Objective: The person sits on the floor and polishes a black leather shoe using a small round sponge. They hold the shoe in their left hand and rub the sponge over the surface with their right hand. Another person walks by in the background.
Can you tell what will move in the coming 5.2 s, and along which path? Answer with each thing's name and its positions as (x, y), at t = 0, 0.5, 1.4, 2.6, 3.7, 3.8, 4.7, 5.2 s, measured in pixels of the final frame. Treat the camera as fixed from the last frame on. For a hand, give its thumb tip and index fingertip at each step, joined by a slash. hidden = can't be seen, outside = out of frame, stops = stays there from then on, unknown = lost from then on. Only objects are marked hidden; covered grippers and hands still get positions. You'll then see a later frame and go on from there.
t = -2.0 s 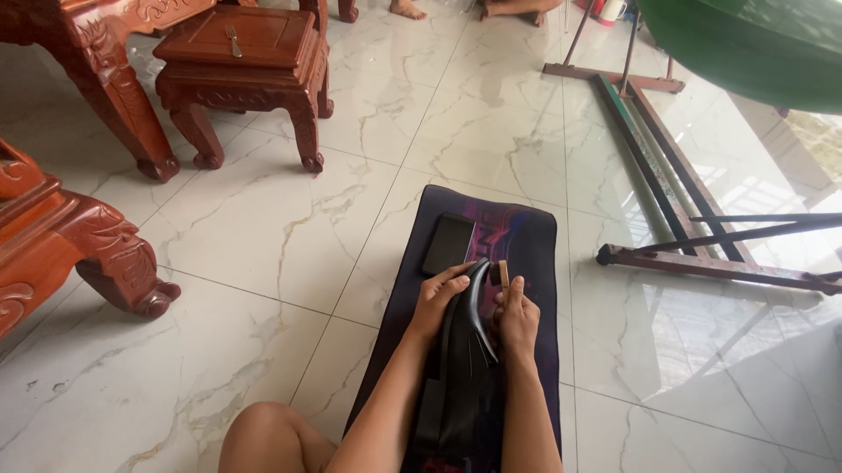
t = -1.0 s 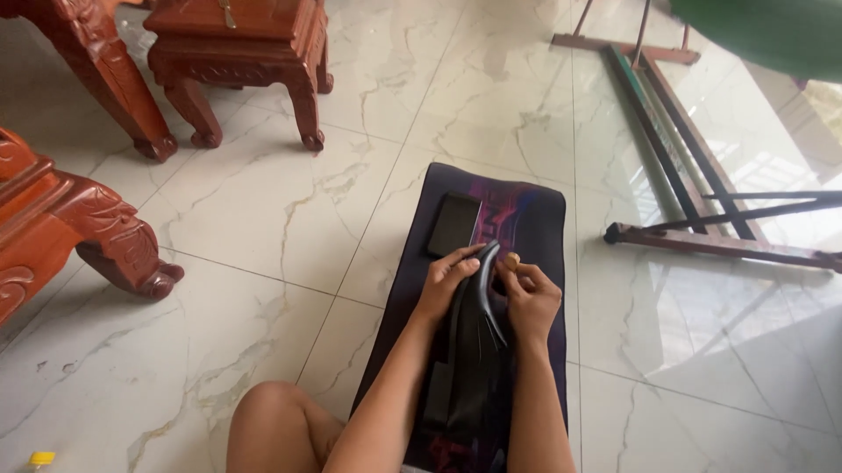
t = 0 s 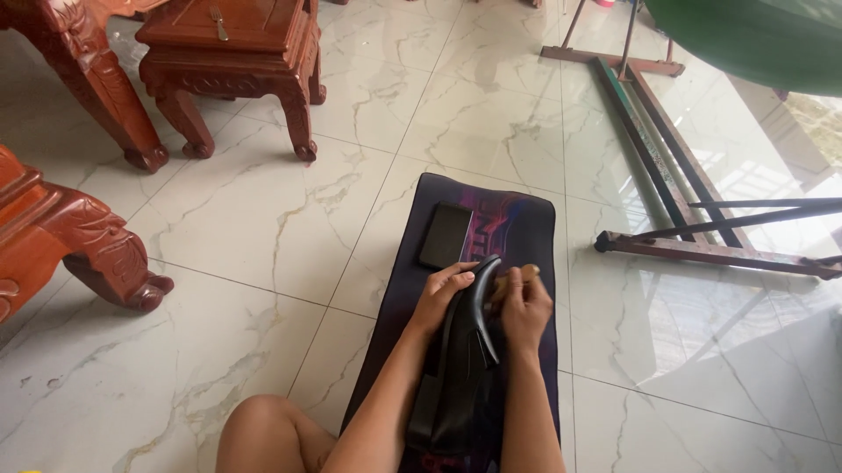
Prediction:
small wooden-handled polishing brush: (514, 280) (511, 281) (512, 285) (500, 284) (508, 279) (518, 274) (517, 268) (525, 266)
right hand: (512, 269)/(508, 283) (509, 272)/(501, 285) (515, 273)/(502, 293) (498, 279)/(491, 296) (505, 277)/(503, 284) (517, 276)/(512, 284) (510, 275)/(514, 256) (517, 271)/(524, 256)

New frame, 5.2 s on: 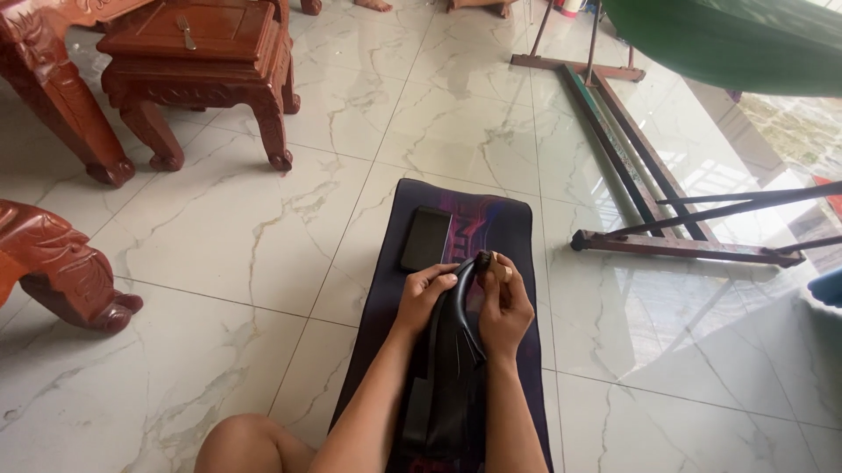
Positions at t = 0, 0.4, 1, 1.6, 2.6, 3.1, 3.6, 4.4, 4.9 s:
black leather shoe: (455, 359) (456, 362) (451, 360) (449, 358) (445, 358) (440, 355) (434, 348) (443, 351) (443, 352)
small wooden-handled polishing brush: (496, 267) (487, 273) (490, 280) (492, 283) (484, 288) (490, 288) (477, 297) (484, 289) (484, 290)
left hand: (456, 279)/(461, 272) (458, 279)/(463, 272) (452, 277)/(458, 269) (450, 277)/(458, 265) (446, 274)/(454, 264) (445, 274)/(456, 263) (427, 276)/(446, 259) (443, 279)/(456, 267) (446, 279)/(457, 267)
right hand: (489, 272)/(495, 257) (482, 277)/(481, 273) (489, 276)/(480, 276) (500, 279)/(489, 279) (480, 288)/(479, 303) (495, 288)/(490, 287) (477, 296)/(471, 299) (483, 290)/(479, 291) (481, 288)/(478, 288)

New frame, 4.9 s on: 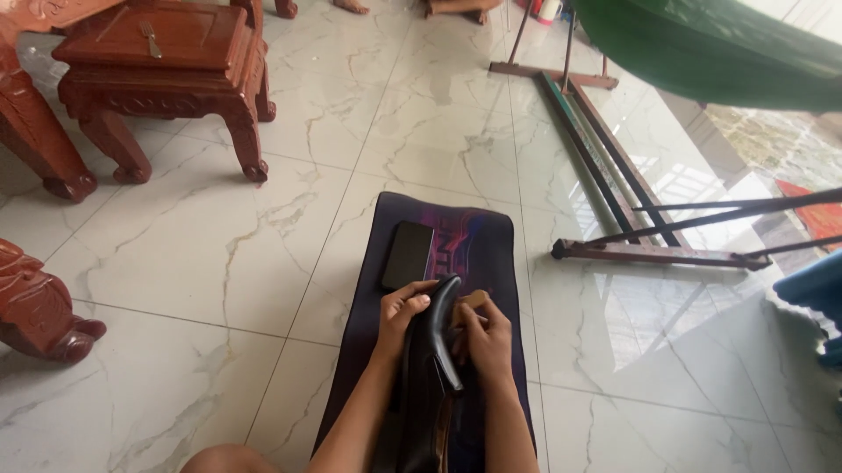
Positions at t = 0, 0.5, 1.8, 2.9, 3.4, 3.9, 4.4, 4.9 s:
small wooden-handled polishing brush: (467, 307) (461, 309) (456, 309) (457, 280) (470, 276) (469, 277) (465, 278) (469, 271)
right hand: (464, 306)/(461, 306) (455, 314)/(456, 311) (451, 315)/(449, 316) (452, 281)/(453, 287) (475, 272)/(469, 275) (469, 273)/(465, 279) (467, 272)/(460, 280) (483, 265)/(472, 262)

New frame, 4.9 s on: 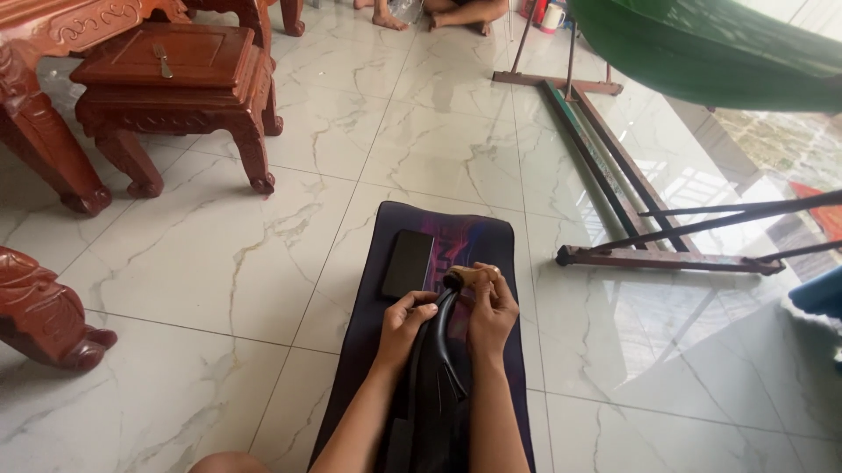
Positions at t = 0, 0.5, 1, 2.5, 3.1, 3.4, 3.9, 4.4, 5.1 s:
small wooden-handled polishing brush: (468, 276) (458, 276) (457, 277) (466, 278) (460, 279) (463, 279) (468, 278) (452, 324) (456, 309)
right hand: (483, 270)/(472, 268) (471, 269)/(458, 267) (462, 272)/(451, 270) (483, 276)/(474, 270) (459, 277)/(454, 274) (473, 285)/(469, 275) (496, 286)/(478, 281) (465, 317)/(454, 312) (470, 294)/(464, 301)

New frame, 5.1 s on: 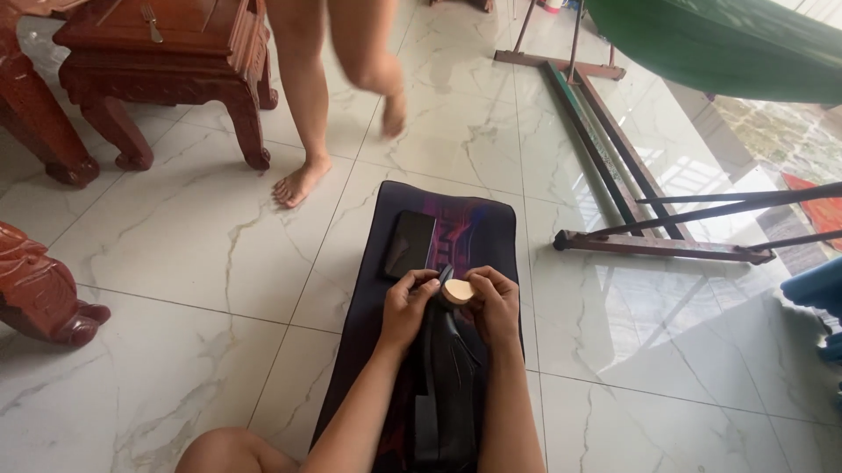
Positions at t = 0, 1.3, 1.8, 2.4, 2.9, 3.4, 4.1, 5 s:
black leather shoe: (450, 372) (451, 369) (454, 367) (459, 363) (456, 374) (458, 353) (447, 363) (444, 345)
small wooden-handled polishing brush: (460, 292) (462, 288) (470, 307) (478, 298) (472, 300) (478, 285) (473, 289) (481, 313)
left hand: (438, 283)/(438, 277) (440, 280)/(440, 274) (446, 275)/(444, 269) (452, 280)/(450, 274) (446, 282)/(443, 275) (443, 285)/(445, 270) (440, 297)/(441, 271) (437, 313)/(425, 281)
right hand: (474, 277)/(468, 284) (468, 268)/(471, 290) (459, 280)/(468, 296) (476, 281)/(478, 293) (474, 282)/(469, 288) (486, 272)/(488, 290) (484, 271)/(486, 297) (494, 302)/(482, 315)

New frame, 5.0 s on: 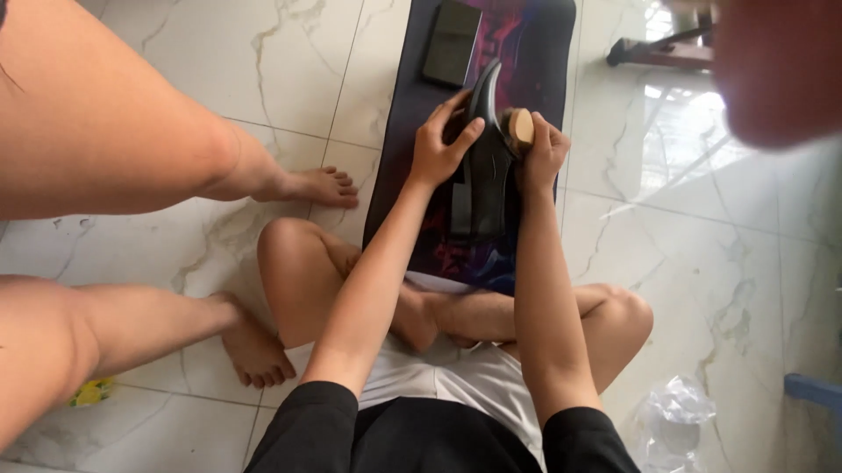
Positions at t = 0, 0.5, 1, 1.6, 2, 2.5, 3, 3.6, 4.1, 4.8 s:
black leather shoe: (484, 158) (480, 168) (481, 176) (478, 174) (467, 174) (466, 171) (482, 175) (469, 160) (484, 171) (514, 223)
small wooden-handled polishing brush: (522, 130) (517, 129) (516, 135) (513, 130) (506, 135) (502, 130) (518, 126) (506, 116) hidden hidden
left hand: (479, 125)/(469, 93) (481, 124)/(471, 93) (481, 135)/(471, 105) (475, 133)/(467, 103) (468, 134)/(461, 104) (469, 128)/(459, 98) (484, 124)/(474, 93) (473, 119)/(464, 88) (479, 116)/(472, 89) (487, 143)/(479, 119)
right hand: (538, 119)/(523, 133) (537, 112)/(529, 149) (536, 122)/(524, 147) (536, 119)/(523, 139) (526, 123)/(512, 147) (527, 116)/(514, 143) (541, 110)/(527, 142) (519, 105)/(518, 112) (513, 95)/(503, 133) (514, 102)/(510, 111)

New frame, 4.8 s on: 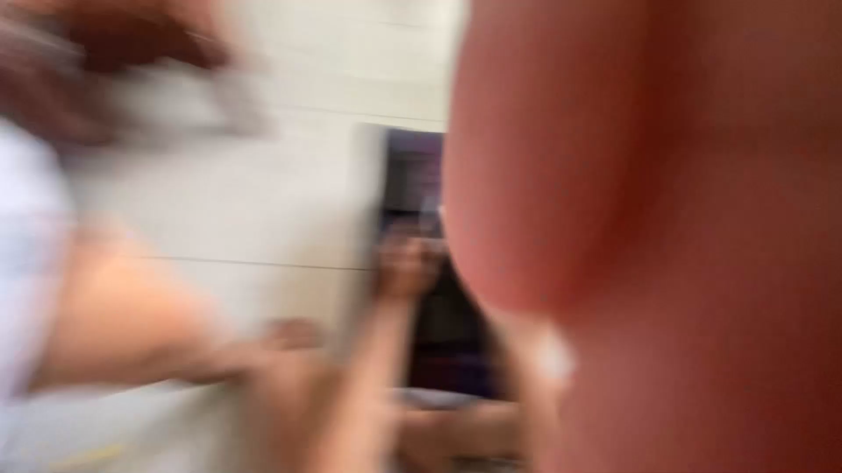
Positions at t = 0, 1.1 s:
black leather shoe: (454, 313) (425, 267)
right hand: (438, 210)/(436, 217) (461, 208)/(449, 218)

